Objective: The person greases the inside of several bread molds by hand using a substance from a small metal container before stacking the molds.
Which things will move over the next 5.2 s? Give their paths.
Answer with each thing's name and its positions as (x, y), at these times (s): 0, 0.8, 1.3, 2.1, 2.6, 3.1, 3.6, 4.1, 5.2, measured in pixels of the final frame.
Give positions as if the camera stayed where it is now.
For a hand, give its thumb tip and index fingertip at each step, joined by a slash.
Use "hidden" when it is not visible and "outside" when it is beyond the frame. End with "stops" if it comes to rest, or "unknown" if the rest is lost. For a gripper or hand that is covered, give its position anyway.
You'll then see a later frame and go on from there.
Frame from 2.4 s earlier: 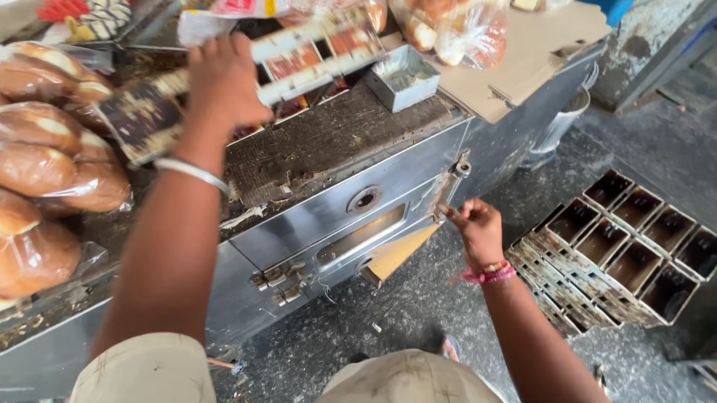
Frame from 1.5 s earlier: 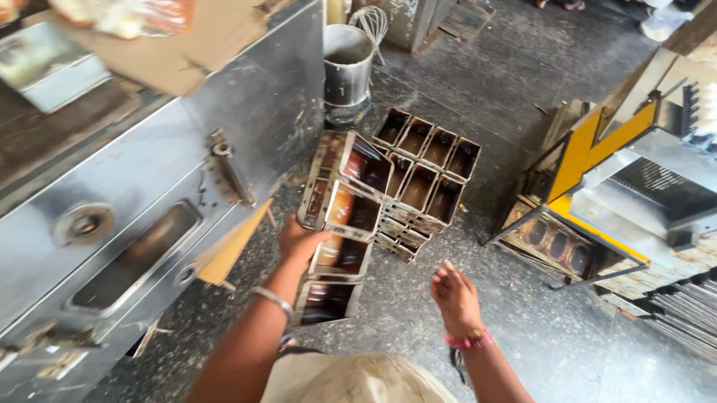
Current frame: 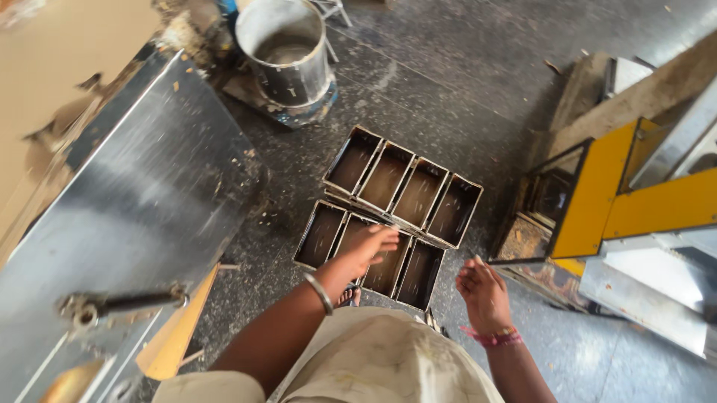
left hand: (397, 230)/(397, 234) outside/(213, 384) outside outside outside outside outside outside unknown
right hand: (480, 260)/(471, 267) (285, 319)/(284, 330) outside outside outside outside outside outside outside

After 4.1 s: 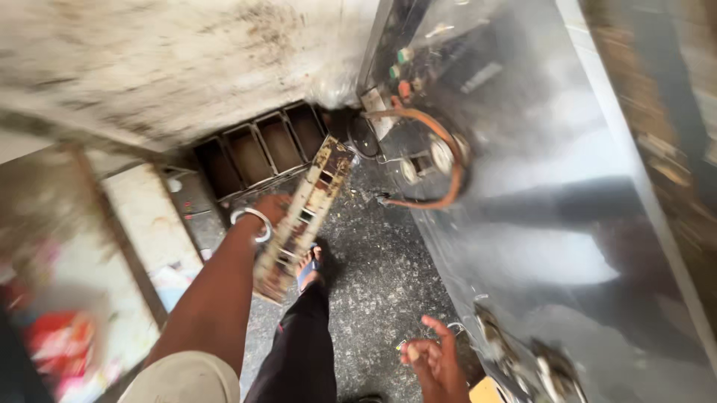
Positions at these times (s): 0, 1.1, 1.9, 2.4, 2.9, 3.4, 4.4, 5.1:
four-compartment metal bread mold: (303, 219) outside outside outside outside outside outside outside
right hand: (412, 353)/(425, 324) outside outside outside outside outside outside outside

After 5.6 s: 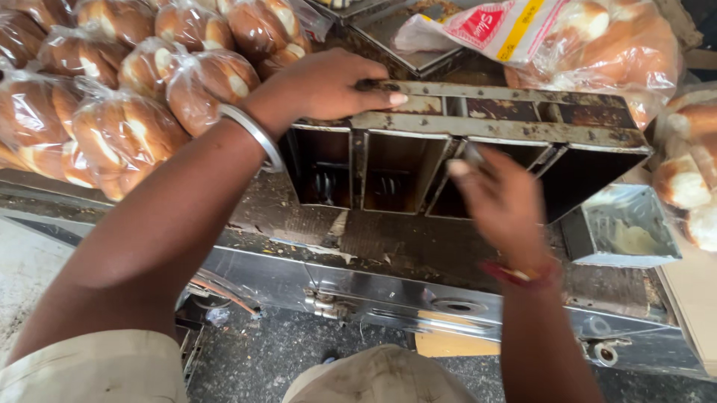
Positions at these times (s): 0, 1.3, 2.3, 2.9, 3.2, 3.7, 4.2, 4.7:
four-compartment metal bread mold: (454, 151) (458, 153) (442, 152) (417, 154) (417, 141) (401, 152) (429, 128) (383, 36)
left hand: (400, 105)/(380, 87) (398, 102)/(381, 81) (398, 107)/(381, 84) (394, 102)/(369, 77) (397, 77)/(363, 54) (294, 154)/(281, 129) (307, 103)/(299, 83) outside
right hand: (455, 167)/(461, 155) (349, 196)/(366, 175) (520, 173)/(526, 173) (526, 193)/(526, 166) (495, 223)/(519, 212) (604, 287)/(609, 220) (594, 288)/(597, 234) (669, 281)/(660, 287)

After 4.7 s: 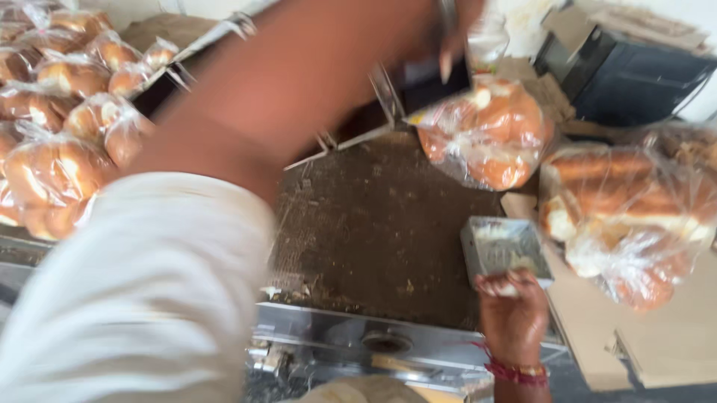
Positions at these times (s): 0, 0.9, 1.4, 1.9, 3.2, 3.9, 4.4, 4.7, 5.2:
four-compartment metal bread mold: (303, 84) (336, 144) (347, 154) (343, 149) (337, 149) (340, 155) (341, 154) (335, 165) (331, 166)
left hand: (471, 39)/(472, 28) (436, 124)/(441, 94) (279, 99)/(275, 94) (294, 127)/(290, 98) (281, 116)/(279, 105) (278, 118)/(272, 102) (273, 119)/(271, 101) stops
right hand: (519, 277)/(513, 282) (468, 266)/(414, 276) (242, 224)/(239, 211) (192, 190)/(216, 167) (290, 178)/(289, 146) (260, 210)/(269, 200) (336, 194)/(338, 184) (322, 220)/(337, 174) (300, 207)/(324, 184)

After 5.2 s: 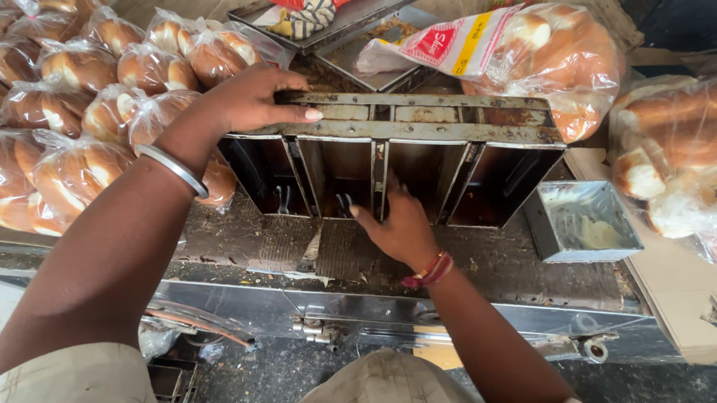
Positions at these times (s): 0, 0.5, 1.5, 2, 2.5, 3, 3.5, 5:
four-compartment metal bread mold: (383, 159) (383, 155) (369, 155) (370, 151) (374, 162) (372, 154) (369, 154) (339, 157)
left hand: (315, 121)/(305, 89) (314, 119)/(305, 91) (300, 125)/(296, 89) (300, 119)/(291, 93) (324, 127)/(308, 85) (340, 120)/(307, 94) (338, 122)/(310, 93) (290, 121)/(278, 99)
right hand: (356, 212)/(377, 181) (359, 216)/(391, 214) (427, 220)/(441, 176) (428, 199)/(459, 158) (430, 231)/(463, 219) (401, 211)/(431, 204) (445, 250)/(462, 250) (676, 234)/(672, 255)

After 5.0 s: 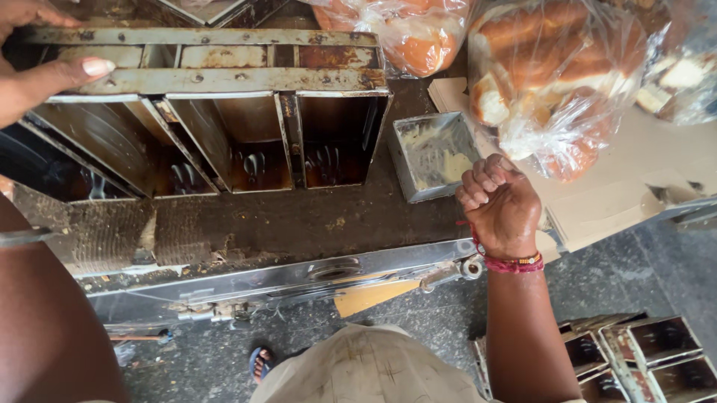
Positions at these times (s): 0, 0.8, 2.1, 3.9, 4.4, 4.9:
four-compartment metal bread mold: (185, 112) (203, 108) (185, 107) (180, 96) (175, 88) (172, 93)
left hand: (96, 68)/(67, 36) (117, 61)/(77, 14) (89, 52)/(65, 10) (53, 99)/outside (34, 86)/outside (29, 95)/outside
right hand: (504, 164)/(502, 184) (441, 135)/(443, 150) (455, 203)/(446, 186) (336, 88)/(325, 83) (244, 138)/(227, 83) (245, 116)/(235, 96)

